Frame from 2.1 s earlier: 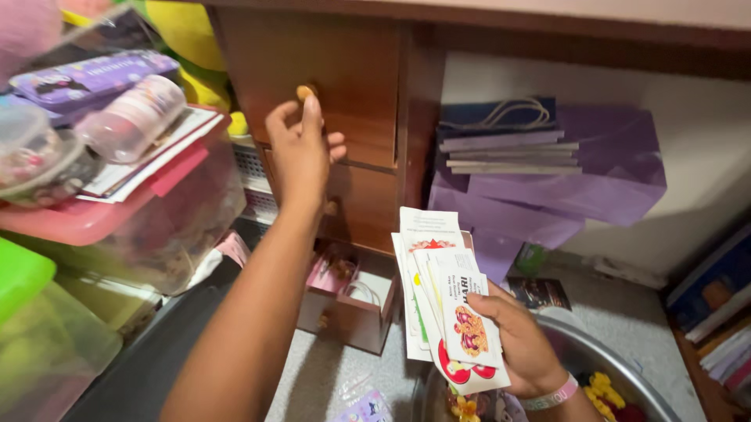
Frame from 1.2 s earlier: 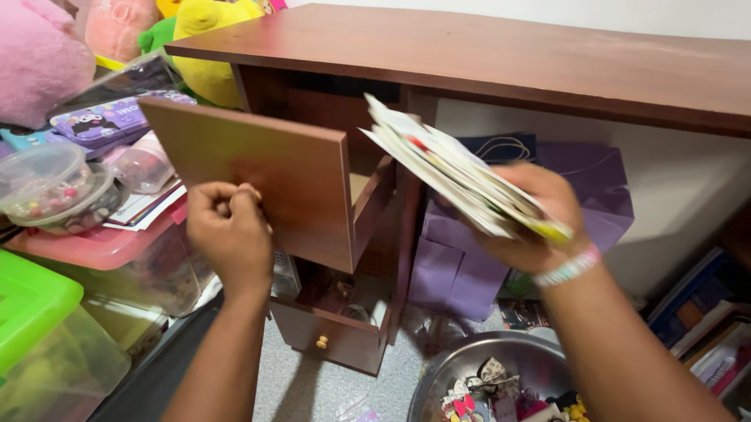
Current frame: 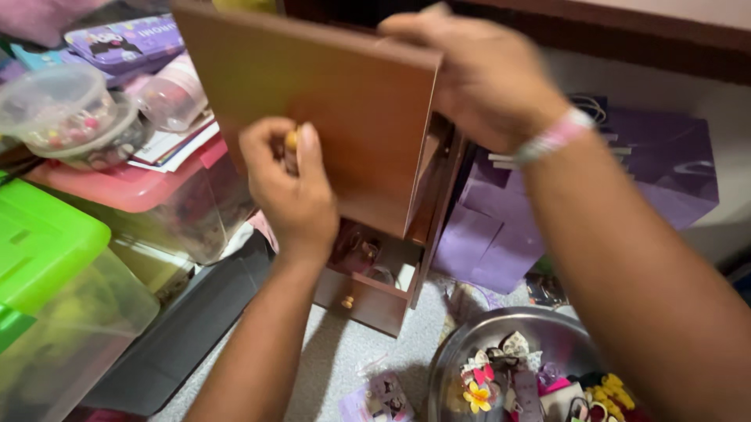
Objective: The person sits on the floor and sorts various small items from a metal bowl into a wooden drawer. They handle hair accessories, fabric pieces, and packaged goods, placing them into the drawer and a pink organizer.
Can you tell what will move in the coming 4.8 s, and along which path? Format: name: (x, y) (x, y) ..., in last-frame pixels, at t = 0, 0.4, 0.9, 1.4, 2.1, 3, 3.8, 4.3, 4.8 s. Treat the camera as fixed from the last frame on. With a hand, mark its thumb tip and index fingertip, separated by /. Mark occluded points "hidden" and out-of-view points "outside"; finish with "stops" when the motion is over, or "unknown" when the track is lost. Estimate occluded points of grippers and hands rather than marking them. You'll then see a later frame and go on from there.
tall-fronted wooden drawer: (315, 123) (362, 102) hidden hidden hidden hidden hidden hidden hidden
flat beige pouch: hidden hidden (555, 409) outside (565, 354) (506, 328) (501, 347) (514, 375) (504, 374)
long lilac cartoon package: (527, 393) (527, 393) (527, 393) (527, 393) (530, 387) (539, 312) (548, 328) (558, 320) (562, 322)
hot pink ribbed fabric: (556, 386) (556, 386) (556, 386) (556, 386) (556, 386) (556, 386) (586, 411) (570, 372) (552, 378)
packet of yellow hair ties: hidden hidden hidden hidden hidden hidden (552, 379) (555, 319) (521, 316)
left hand: (309, 135)/(292, 134) (364, 98)/(348, 90) (480, 250)/(480, 253) outside/(508, 401) (490, 379)/(492, 382) (496, 324)/(481, 289) (504, 328)/(499, 331) (491, 309)/(510, 324) (524, 332)/(518, 325)
right hand: (432, 25)/(398, 37) (551, 188)/(525, 187) (547, 356)/(546, 348) outside/(577, 410) (585, 333)/(574, 327) outside/(543, 375) (566, 396)/(558, 375) (566, 337)/(550, 316) (538, 348)/(535, 324)

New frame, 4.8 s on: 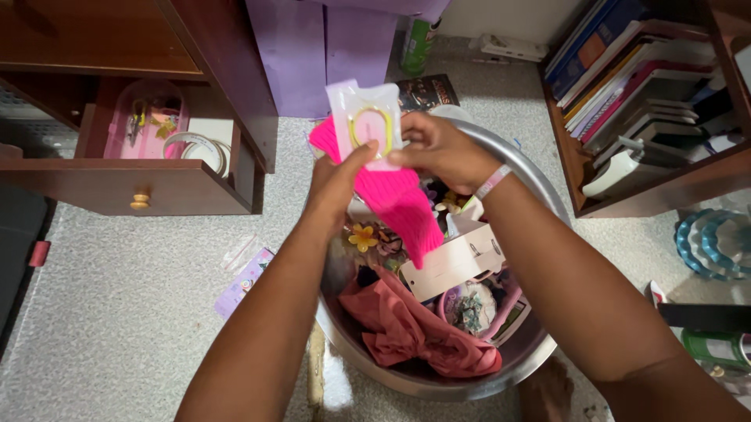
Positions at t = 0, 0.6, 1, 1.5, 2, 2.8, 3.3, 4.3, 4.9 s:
flat beige pouch: (361, 199) (363, 190) (364, 184) (365, 176) (359, 189) (354, 201) (405, 220) (395, 241) (397, 243)
long lilac cartoon package: (343, 98) (344, 85) (341, 105) (303, 64) (314, 81) (330, 97) hidden hidden hidden
hot pink ribbed fabric: (387, 188) (378, 164) (366, 177) (334, 142) (338, 152) (344, 165) (396, 178) (415, 205) (418, 205)
packet of yellow hair ties: (368, 127) (373, 137) (374, 146) (336, 112) (343, 124) (348, 135) (392, 138) (386, 162) (386, 159)
pink oval organizer with hair accessories: (481, 305) (481, 305) (481, 305) (481, 305) (481, 305) (481, 305) (481, 305) (481, 305) (487, 281)
yellow flower hair clip: (363, 238) (363, 238) (363, 238) (363, 238) (363, 238) (398, 222) (469, 182) (500, 276) (483, 269)
long green-edged hair clip card with white back: (458, 263) (458, 263) (458, 263) (458, 263) (476, 260) (522, 195) stops
left hand: (373, 145)/(373, 139) (371, 152)/(367, 142) (378, 164)/(376, 146) (342, 128)/(338, 111) (346, 140)/(345, 129) (349, 147)/(352, 135) (388, 153)/(403, 147) (388, 169)/(396, 171) (390, 166)/(399, 165)
right hand: (391, 157)/(386, 131) (426, 121)/(408, 122) (383, 164)/(370, 134) (394, 212)/(395, 194) (394, 236)/(390, 221) (384, 210)/(383, 204) (467, 169)/(457, 160) (514, 270)/(534, 249) (494, 238)/(489, 227)

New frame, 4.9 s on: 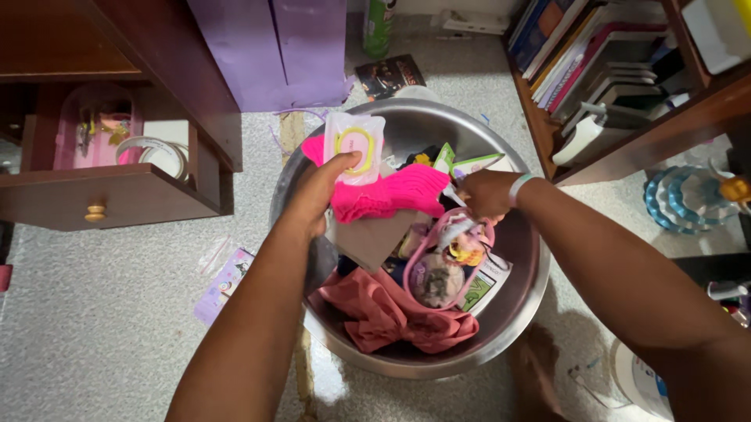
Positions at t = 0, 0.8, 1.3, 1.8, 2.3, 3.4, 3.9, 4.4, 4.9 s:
flat beige pouch: (373, 232) (329, 236) (317, 238) stops
hot pink ribbed fabric: (381, 190) (344, 201) (362, 212) stops
pink oval organizer with hair accessories: (449, 258) (406, 179) (375, 173) (325, 121) (324, 122) (317, 119) (324, 131) (338, 88) (333, 96)
small white packet: hidden hidden hidden (398, 158) (398, 158) (331, 123) (342, 132) (355, 94) (353, 90)
yellow flower hair clip: (465, 251) (425, 179) (401, 169) (345, 110) (348, 114) hidden hidden hidden hidden
long green-edged hair clip card with white back: (475, 168) (475, 168) (475, 168) (500, 199) (459, 257) stops
left hand: (357, 155)/(368, 153) (356, 157)/(337, 134) (358, 166)/(362, 145) (301, 137)/(310, 114) (305, 143)/(308, 116) (311, 139)/(322, 115) (306, 126)/(318, 115) (360, 115)/(361, 83) (345, 99)/(338, 83)
right hand: (473, 219)/(467, 209) (460, 148)/(444, 142) (436, 132)/(428, 136) (408, 216)/(433, 226) (403, 173)/(417, 143) (331, 170)/(342, 161) (385, 86)/(362, 98) (396, 58)/(376, 84) (406, 59)/(379, 89)

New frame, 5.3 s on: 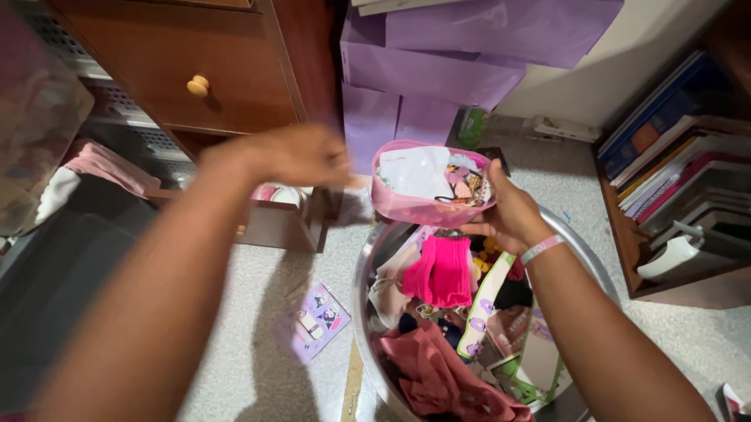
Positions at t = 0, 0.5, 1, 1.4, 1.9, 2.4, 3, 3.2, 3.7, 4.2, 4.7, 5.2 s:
shallow wooden drawer with white base: (249, 202) (251, 210) (237, 230) stops
pink oval organizer with hair accessories: (432, 184) (405, 182) (358, 209) (369, 207) (370, 212) (294, 219) (272, 237) (272, 240) (267, 230) (276, 214) stops
small white packet: (414, 171) (386, 174) (337, 202) (348, 199) (348, 209) (265, 229) (263, 252) (263, 248) (268, 229) stops
white tape rolls: (287, 197) (287, 197) (287, 197) (287, 197) (268, 269) (175, 181) (193, 223) (197, 224) (200, 220) (198, 204) (377, 231) (429, 254)
left hand: (351, 186)/(326, 185) (251, 250)/(254, 241) (236, 315)/(253, 288) (272, 240)/(284, 229) (273, 254)/(284, 250) (162, 182)/(165, 188) (184, 220)/(186, 230) (189, 220)/(186, 232) (188, 218)/(180, 230) (182, 201)/(174, 212) (372, 222)/(372, 218) (427, 260)/(417, 243)
right hand: (494, 161)/(462, 178) (464, 166)/(432, 179) (410, 194)/(384, 205) (419, 194)/(397, 205) (422, 196)/(399, 203) (330, 176)/(325, 183) (265, 186)/(263, 182) (275, 190)/(261, 179) (256, 291)/(238, 258) (278, 276)/(269, 249) (420, 237)/(400, 212) (430, 245)/(424, 237)

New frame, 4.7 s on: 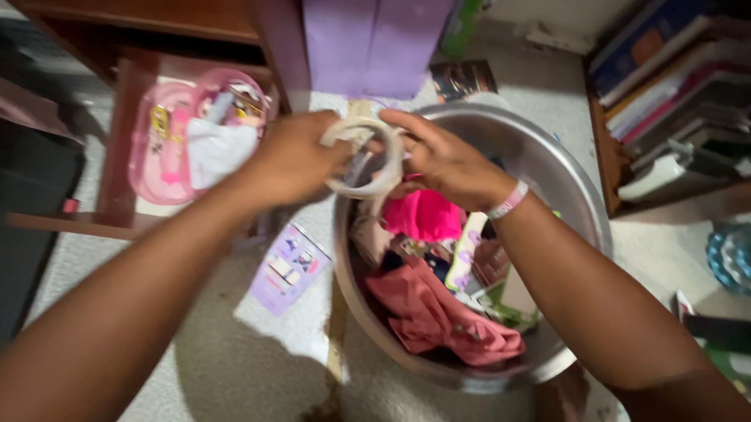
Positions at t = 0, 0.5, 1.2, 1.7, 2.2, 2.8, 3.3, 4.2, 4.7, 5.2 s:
hot pink ribbed fabric: (422, 215) (422, 215) (422, 215) (422, 215) (422, 215) (422, 215) (422, 215) (456, 182) (461, 175) (498, 121)
white tape rolls: (363, 157) (422, 182) (109, 153) (142, 188) (65, 167) (138, 176) (164, 180) stops
left hand: (352, 145)/(350, 140) (417, 189)/(402, 169) (114, 128)/(103, 122) (127, 186)/(140, 161) (54, 157)/(63, 137) (132, 178)/(146, 139) (198, 42)/(193, 37) (436, 218)/(427, 173) (469, 144)/(463, 131) (480, 123)/(464, 84)
right hand: (414, 162)/(387, 132) (420, 171)/(411, 162) (415, 165)/(406, 161) (429, 167)/(422, 164) (421, 174)/(414, 169) (406, 185)/(398, 179) (446, 183)/(444, 183) (469, 180)/(458, 166) (445, 174)/(442, 134) (516, 88)/(487, 92)

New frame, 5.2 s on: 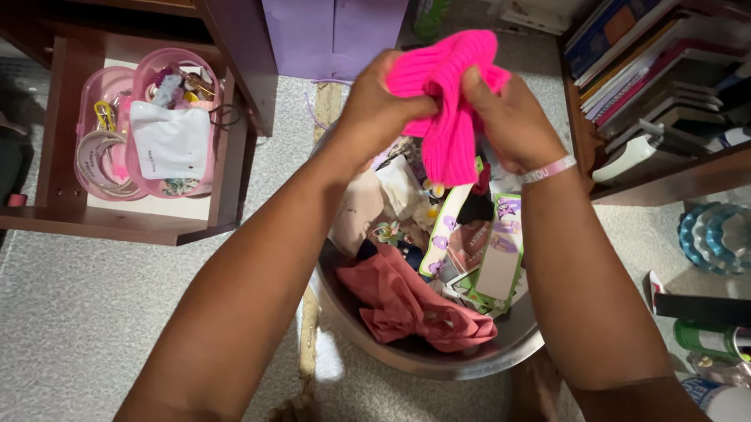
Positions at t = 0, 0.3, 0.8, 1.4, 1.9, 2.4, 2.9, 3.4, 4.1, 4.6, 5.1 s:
flat beige pouch: (358, 211) (358, 211) (358, 211) (358, 211) (360, 212) (353, 165) (29, 109) (81, 167) outside stops
hot pink ribbed fabric: (448, 94) (375, 80) (355, 86) (397, 119) (439, 142) (432, 128) (379, 140) (357, 176) (292, 160) (258, 103) (56, 81)
packet of yellow hair ties: (401, 185) (401, 185) (421, 160) (432, 152) (464, 109) (460, 99) (394, 108) (360, 147) (280, 113) (291, 85) (90, 233)
left hand: (441, 102)/(425, 62) (378, 74)/(352, 43) (352, 76)/(343, 60) (380, 99)/(399, 101) (385, 164)/(368, 124) (367, 170)/(360, 126) (50, 106)/(17, 62) (91, 154)/(57, 115) (206, 76)/(197, 34) (253, 117)/(268, 42) (31, 108)/(51, 58)
right hand: (476, 63)/(449, 69) (390, 193)/(401, 162) (433, 158)/(422, 148) (447, 145)/(422, 123) (477, 106)/(452, 94) (477, 96)/(456, 79) (422, 98)/(398, 86) (389, 133)/(372, 119) (330, 107)/(300, 88) (346, 79)/(317, 52) (141, 237)/(138, 206)

